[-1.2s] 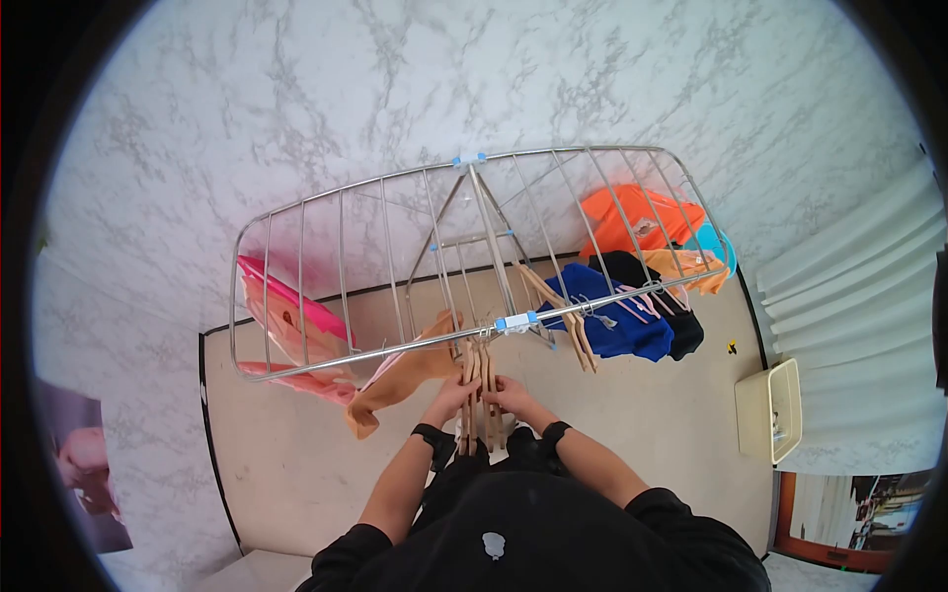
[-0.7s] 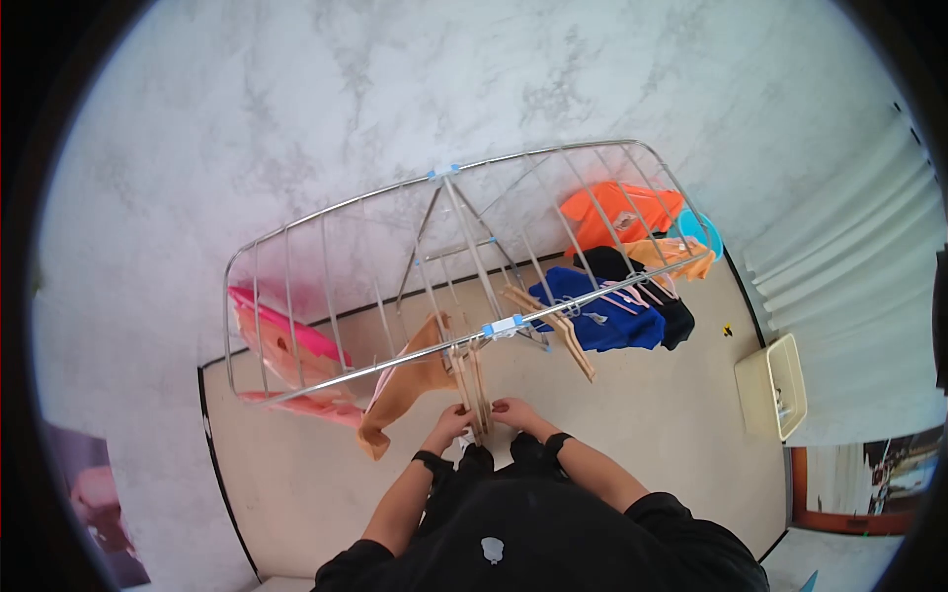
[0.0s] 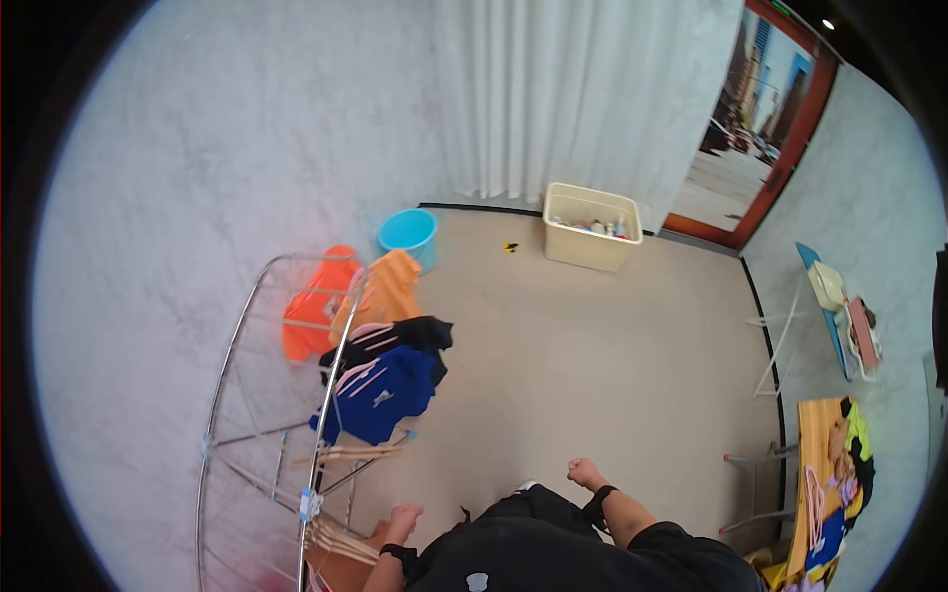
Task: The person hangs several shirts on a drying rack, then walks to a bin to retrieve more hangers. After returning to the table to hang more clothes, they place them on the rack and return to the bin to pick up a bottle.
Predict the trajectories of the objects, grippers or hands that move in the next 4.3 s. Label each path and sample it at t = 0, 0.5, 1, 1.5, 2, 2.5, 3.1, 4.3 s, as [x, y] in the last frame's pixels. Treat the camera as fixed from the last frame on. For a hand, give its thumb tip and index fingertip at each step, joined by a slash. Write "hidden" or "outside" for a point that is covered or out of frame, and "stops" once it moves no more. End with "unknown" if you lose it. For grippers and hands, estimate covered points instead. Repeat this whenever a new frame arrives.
clear spray bottle with blue label and white nozzle: hidden hidden hidden [557, 227] [557, 227] [557, 227] [557, 227] [588, 207]
yellow spray bottle with green nozzle: hidden hidden [572, 232] [572, 232] [572, 232] [572, 232] [572, 232] [594, 217]
left hand: [422, 511]/[416, 517] [457, 473]/[453, 477] [507, 357]/[507, 359] [574, 257]/[568, 258] [572, 253]/[575, 254] [560, 205]/[560, 209] [562, 212]/[557, 213] [591, 208]/[589, 211]
right hand: [569, 475]/[574, 475] [613, 468]/[617, 468] [654, 360]/[657, 360] [685, 335]/[686, 336] [669, 241]/[671, 243] [636, 205]/[637, 210] [596, 218]/[593, 219] [593, 211]/[592, 212]

